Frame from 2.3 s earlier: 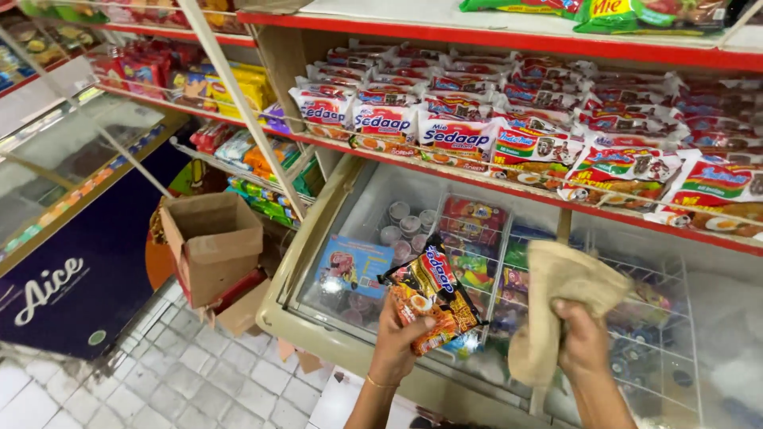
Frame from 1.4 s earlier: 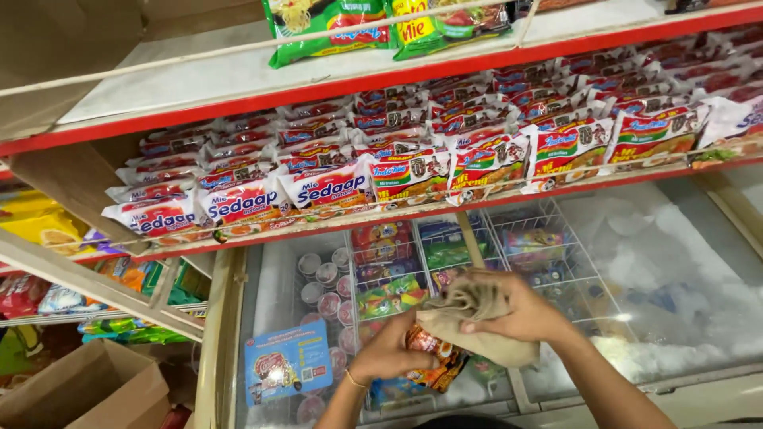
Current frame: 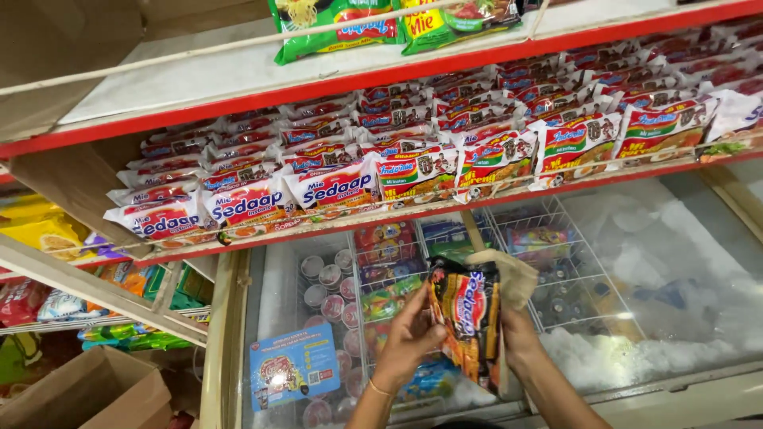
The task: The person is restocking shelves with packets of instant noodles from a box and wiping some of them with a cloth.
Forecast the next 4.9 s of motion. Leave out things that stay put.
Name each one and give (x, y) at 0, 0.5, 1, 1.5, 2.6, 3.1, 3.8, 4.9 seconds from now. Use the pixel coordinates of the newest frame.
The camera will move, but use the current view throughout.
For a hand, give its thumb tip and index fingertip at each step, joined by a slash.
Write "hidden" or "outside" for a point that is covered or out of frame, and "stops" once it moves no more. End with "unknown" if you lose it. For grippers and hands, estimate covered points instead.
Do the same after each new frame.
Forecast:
beige cloth: (508, 284) (465, 318) (499, 326) (566, 305) outside outside outside (455, 364)
black and orange Sedaap noodle packet: (466, 322) (410, 339) (452, 321) (498, 318) outside outside outside outside
left hand: (449, 333)/(425, 272) (400, 335)/(410, 317) (432, 301)/(448, 280) (479, 303)/(496, 293) outside outside outside (440, 384)/(441, 365)
right hand: (490, 306)/(482, 295) (462, 327)/(465, 286) (493, 328)/(489, 311) (555, 308)/(546, 279) outside outside outside unknown

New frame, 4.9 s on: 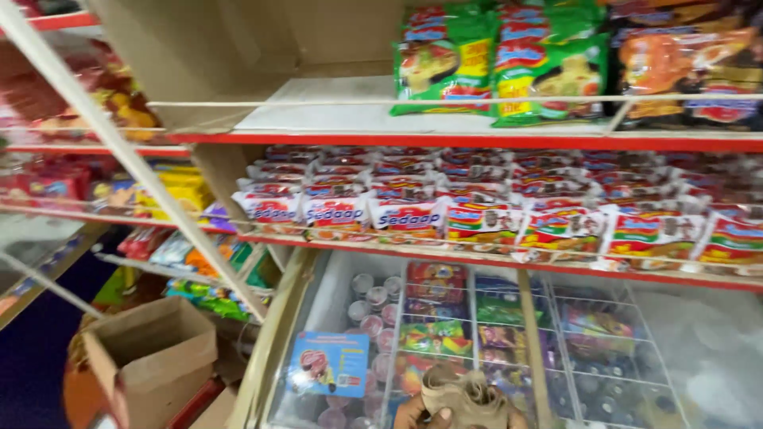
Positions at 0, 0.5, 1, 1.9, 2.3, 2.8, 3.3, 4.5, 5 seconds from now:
beige cloth: (465, 399) outside outside outside outside outside outside outside outside
left hand: (446, 413)/(451, 397) outside outside outside outside outside outside outside outside

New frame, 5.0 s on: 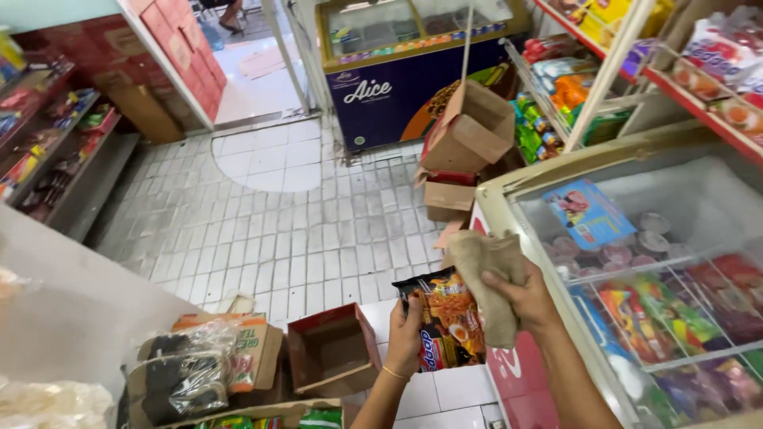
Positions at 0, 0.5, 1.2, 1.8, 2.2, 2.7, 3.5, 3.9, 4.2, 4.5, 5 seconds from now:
beige cloth: (489, 280) (606, 349) (644, 283) outside outside outside outside (686, 410) (654, 408) (738, 404) (749, 346)
black and orange Sedaap noodle packet: (444, 319) (561, 329) (596, 277) (667, 276) (745, 306) (754, 332) (722, 317) (642, 338) (606, 338) (640, 300) (692, 298)
left hand: (413, 299)/(429, 298) (545, 287)/(539, 270) (591, 244)/(628, 256) (652, 260)/(671, 246) (755, 338)/outside (755, 312)/outside (723, 292)/(712, 221) (635, 324)/(633, 321) (594, 324)/(579, 316) (621, 284)/(617, 282) (684, 286)/(672, 266)
right hand: (488, 278)/(492, 264) (602, 343)/(589, 328) (639, 294)/(668, 278) outside outside outside (758, 377)/outside (689, 388)/(701, 380) (669, 404)/(671, 400) (756, 405)/outside (757, 342)/outside

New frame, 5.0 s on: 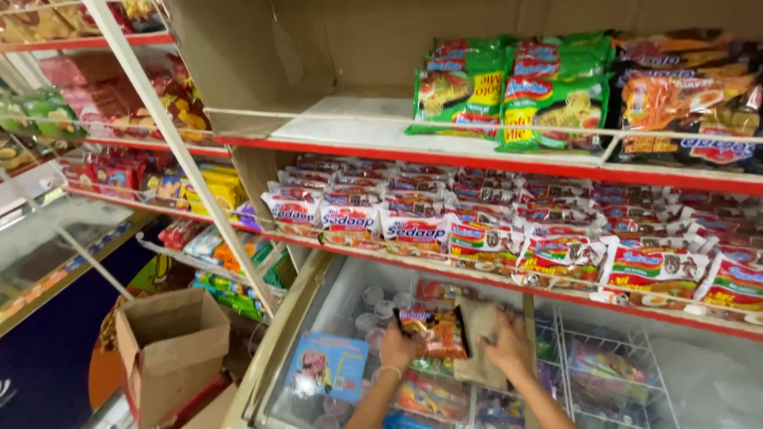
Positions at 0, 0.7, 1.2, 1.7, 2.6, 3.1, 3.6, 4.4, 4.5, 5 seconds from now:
bunch of green Soto Mie noodle packets: (459, 91) (459, 91) (471, 83) (472, 88) (459, 88) (392, 77) (306, 67) (299, 68) (293, 63) (270, 67)
left hand: (424, 335)/(406, 324) (347, 172)/(345, 166) (450, 94)/(440, 62) (444, 123)/(438, 79) (443, 126)/(446, 56) (369, 116)/(384, 43) (295, 102)/(298, 45) (293, 100)/(301, 52) (286, 92)/(295, 49) (261, 93)/(265, 52)
right hand: (481, 338)/(496, 306) (488, 63)/(477, 42) (492, 43)/(488, 16) (497, 53)/(480, 27) (475, 62)/(476, 41) (404, 54)/(389, 28) (322, 47)/(308, 20) (328, 50)/(313, 35) (319, 47)/(304, 29) (295, 52)/(294, 31)

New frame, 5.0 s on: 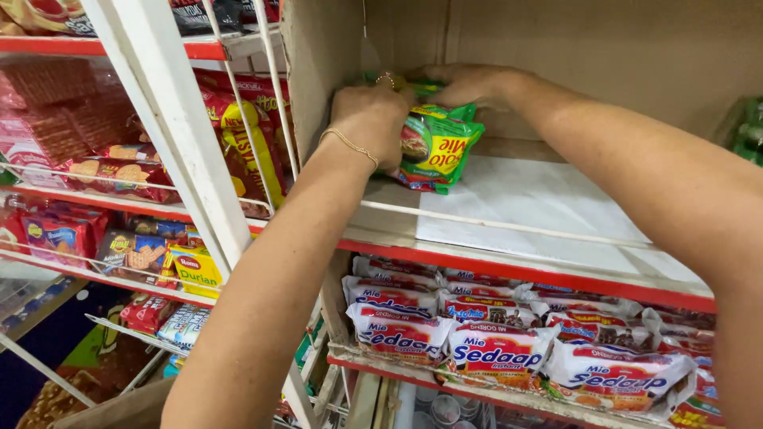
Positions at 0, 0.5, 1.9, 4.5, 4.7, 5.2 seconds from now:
bunch of green Soto Mie noodle packets: (423, 137) (412, 134) (464, 151) stops
left hand: (386, 168)/(397, 109) (401, 132)/(399, 105) outside outside outside outside
right hand: (428, 106)/(416, 75) (439, 100)/(452, 102) outside unknown

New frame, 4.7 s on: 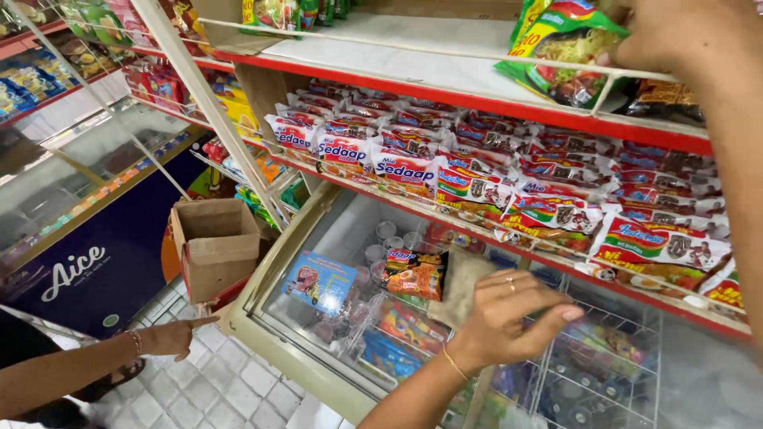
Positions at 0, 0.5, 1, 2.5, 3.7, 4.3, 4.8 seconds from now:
green Soto Mie noodle packet: (565, 54) (531, 29) outside outside hidden outside outside
left hand: (573, 307)/(567, 307) (514, 210)/(513, 201) (505, 58)/outside (274, 5)/outside outside (438, 191)/(413, 217) (410, 276)/(393, 299)
right hand: (618, 61)/(619, 20) (576, 49)/outside (593, 14)/outside (522, 49)/(523, 24) (649, 97)/(656, 86) (669, 114)/(672, 94) outside

